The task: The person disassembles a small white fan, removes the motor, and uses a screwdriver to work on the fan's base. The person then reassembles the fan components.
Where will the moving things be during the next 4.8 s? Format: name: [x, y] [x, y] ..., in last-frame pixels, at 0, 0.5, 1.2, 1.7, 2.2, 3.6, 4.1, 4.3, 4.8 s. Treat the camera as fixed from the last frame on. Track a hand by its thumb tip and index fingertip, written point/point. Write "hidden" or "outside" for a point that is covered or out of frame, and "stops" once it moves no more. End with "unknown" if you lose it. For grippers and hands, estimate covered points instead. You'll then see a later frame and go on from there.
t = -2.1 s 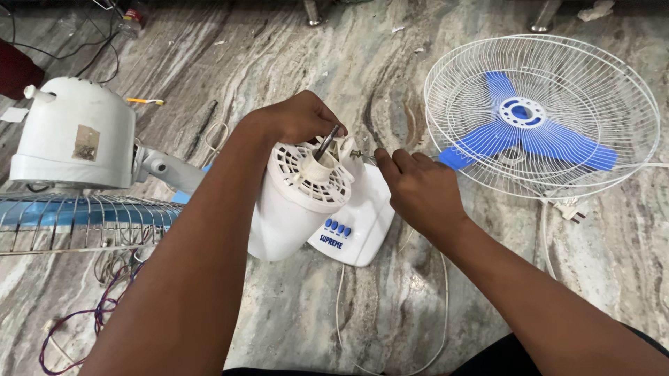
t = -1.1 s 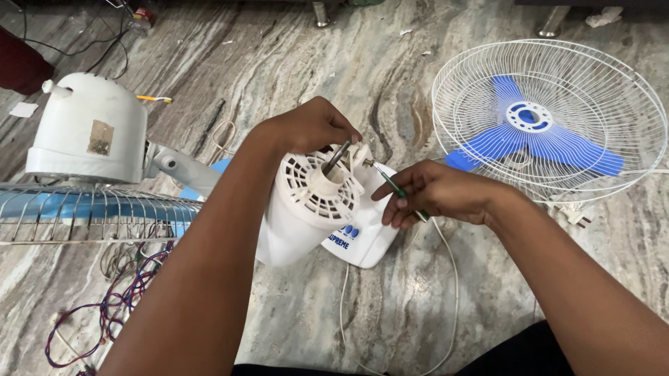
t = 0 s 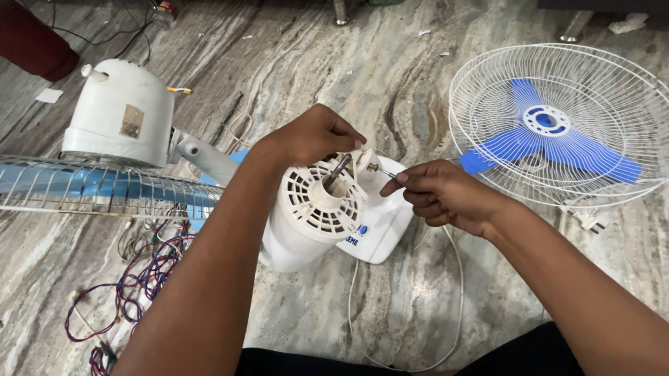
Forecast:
small white table fan: [332, 209] [333, 208] [333, 211] [329, 219] [325, 213] [334, 203] [346, 194] [350, 195] [343, 201]
green-handled screwdriver: [397, 179] [393, 169] [398, 179] [392, 177] [385, 177] [403, 162] [402, 147] [404, 145] [392, 155]
left hand: [359, 145]/[358, 147] [356, 140]/[359, 139] [355, 144]/[356, 142] [353, 149]/[358, 145] [350, 146]/[352, 144] [315, 81]/[336, 90] [336, 230]/[343, 143] [324, 227]/[358, 152] [323, 254]/[344, 173]
right hand: [401, 178]/[387, 196] [389, 174]/[383, 180] [399, 173]/[385, 193] [396, 185]/[397, 200] [398, 194]/[391, 178] [414, 176]/[406, 161] [429, 161]/[415, 143] [427, 153]/[418, 144] [399, 165]/[397, 154]

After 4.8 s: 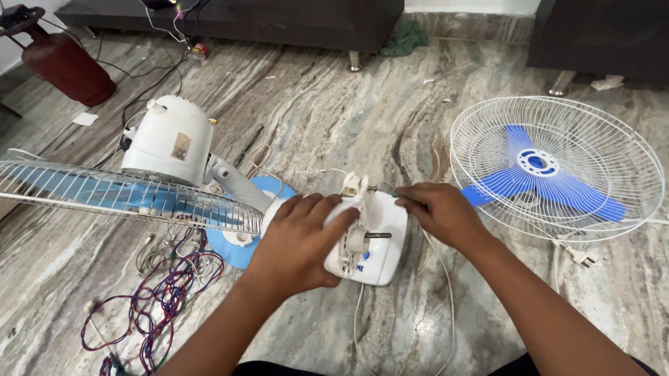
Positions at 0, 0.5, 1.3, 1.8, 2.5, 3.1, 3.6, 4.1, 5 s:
small white table fan: [355, 232] [370, 226] [412, 203] [425, 192] [424, 200] [416, 196] [435, 191] [442, 199] [442, 199]
green-handled screwdriver: [395, 195] [409, 193] [464, 189] [557, 115] [449, 183] [444, 187] [409, 203] [437, 188] outside
left hand: [334, 279]/[356, 209] [394, 205]/[342, 136] [391, 200]/[374, 148] [410, 190]/[393, 169] [417, 212]/[395, 194] [305, 277]/[305, 251] [310, 268]/[309, 259] [311, 248]/[315, 244] [428, 224]/[373, 158]
right hand: [402, 204]/[400, 194] [395, 202]/[395, 190] [419, 215]/[455, 148] [535, 124]/[553, 102] [430, 181]/[435, 181] [420, 188]/[429, 191] [384, 220]/[407, 180] [413, 190]/[415, 173] [645, 213]/[651, 194]

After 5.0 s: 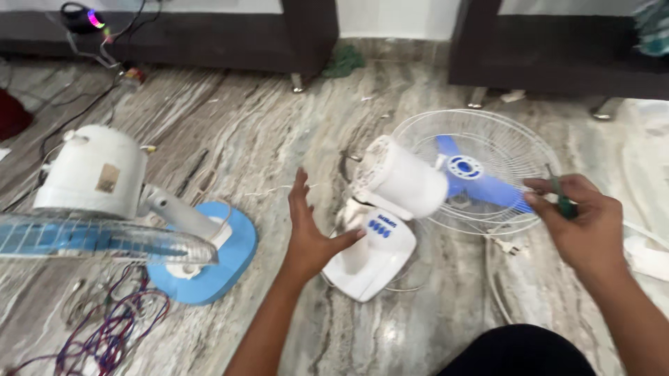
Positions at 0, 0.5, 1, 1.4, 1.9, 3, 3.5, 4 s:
small white table fan: [382, 209] [365, 206] [340, 214] [349, 214] [313, 217] [327, 225] [329, 226] [329, 229]
green-handled screwdriver: [561, 196] [598, 270] [583, 259] [523, 221] [431, 190] [378, 218] [377, 218] [385, 215]
left hand: [360, 230]/[303, 172] [362, 238]/[351, 218] [363, 235]/[340, 229] [372, 250]/[363, 226] [362, 202]/[324, 195] [373, 216]/[363, 207] [380, 212]/[372, 207] [383, 214]/[369, 205]
right hand: [529, 200]/[530, 184] [583, 273]/[581, 266] [560, 264]/[568, 252] [503, 217]/[496, 210] [416, 193]/[410, 197] [366, 218]/[360, 229] [375, 220]/[379, 223] [379, 211]/[371, 229]

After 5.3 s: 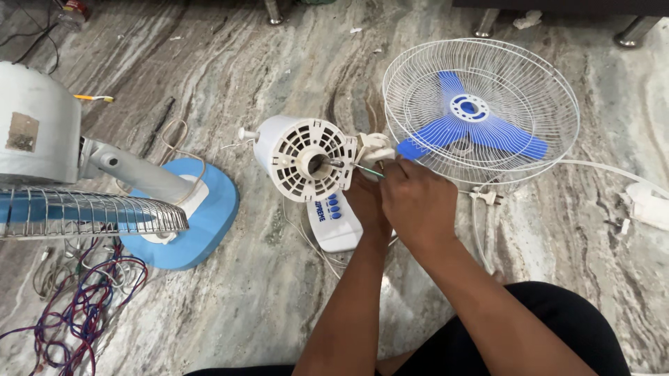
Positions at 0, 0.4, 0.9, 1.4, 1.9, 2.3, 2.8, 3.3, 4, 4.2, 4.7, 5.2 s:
small white table fan: [324, 180] [326, 179] [323, 171] [331, 157] [321, 160] [325, 156] [333, 152] [330, 158] [331, 154] [327, 159] stops
green-handled screwdriver: [374, 172] [398, 171] [392, 163] [403, 139] [368, 140] [447, 96] [405, 94] [405, 93] [413, 93] [422, 113] stops
left hand: [383, 162]/[376, 163] [379, 161]/[373, 151] [390, 193]/[354, 169] [385, 161]/[365, 149] [372, 168]/[352, 163] [381, 126]/[386, 135] [380, 134]/[387, 130] [380, 134]/[388, 132] [380, 129]/[395, 131] [377, 137]/[390, 136] [372, 134]/[383, 134] [373, 133]/[388, 134]
right hand: [386, 177]/[392, 175] [385, 163]/[372, 179] [379, 161]/[390, 167] [385, 132]/[384, 145] [377, 142]/[381, 139] [427, 93]/[418, 105] [396, 95]/[390, 110] [402, 89]/[390, 105] [414, 86]/[396, 103] [418, 83]/[398, 102] [423, 84]/[400, 100] [424, 82]/[403, 99]

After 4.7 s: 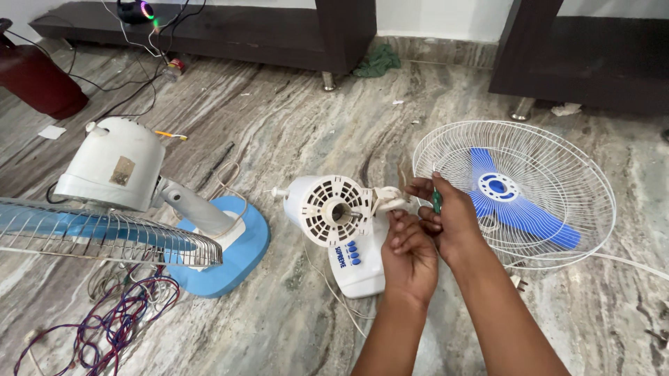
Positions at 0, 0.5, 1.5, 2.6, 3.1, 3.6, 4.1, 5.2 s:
small white table fan: [345, 228] [343, 226] [354, 227] [322, 216] [370, 248] [378, 236] [376, 239] [385, 235]
green-handled screwdriver: [437, 198] [437, 198] [442, 207] [415, 242] [417, 225] [422, 218] [411, 202] [408, 194]
left hand: [388, 210]/[397, 212] [389, 208]/[402, 211] [403, 218]/[410, 222] [380, 258]/[386, 235] [395, 238]/[403, 206] [384, 195]/[404, 168] [379, 208]/[404, 174] [380, 205]/[407, 171]
right hand: [437, 173]/[416, 183] [438, 172]/[419, 182] [437, 185]/[427, 209] [401, 222]/[391, 236] [416, 230]/[418, 225] [421, 197]/[406, 217] [408, 203]/[411, 202] [409, 202]/[416, 203]

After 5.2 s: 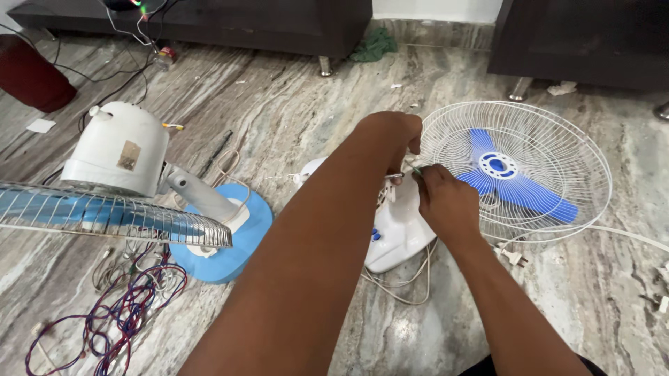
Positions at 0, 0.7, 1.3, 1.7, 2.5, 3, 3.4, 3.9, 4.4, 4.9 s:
small white table fan: [395, 211] [393, 210] [395, 210] [396, 212] [396, 211] [383, 199] stops
green-handled screwdriver: [416, 170] [419, 175] [426, 176] [439, 180] [448, 178] [448, 188] [463, 177] [436, 177] [573, 197] [639, 316]
small metal bolt: hidden hidden hidden hidden [420, 176] [417, 189] [429, 176] hidden hidden hidden
left hand: [391, 181]/[414, 148] [394, 186]/[417, 151] [393, 184]/[415, 151] [395, 186]/[417, 150] [393, 186]/[416, 151] [369, 174]/[364, 87] [350, 210]/[365, 136] [338, 195]/[408, 144] [338, 200]/[376, 128] [346, 208]/[359, 140]
right hand: [418, 178]/[424, 179] [419, 179]/[423, 177] [421, 179]/[426, 174] [424, 172]/[419, 187] [424, 183]/[431, 180] [427, 195]/[425, 193] [440, 183]/[438, 180] [419, 178]/[413, 173] [549, 206]/[546, 201] [615, 321]/[640, 316]

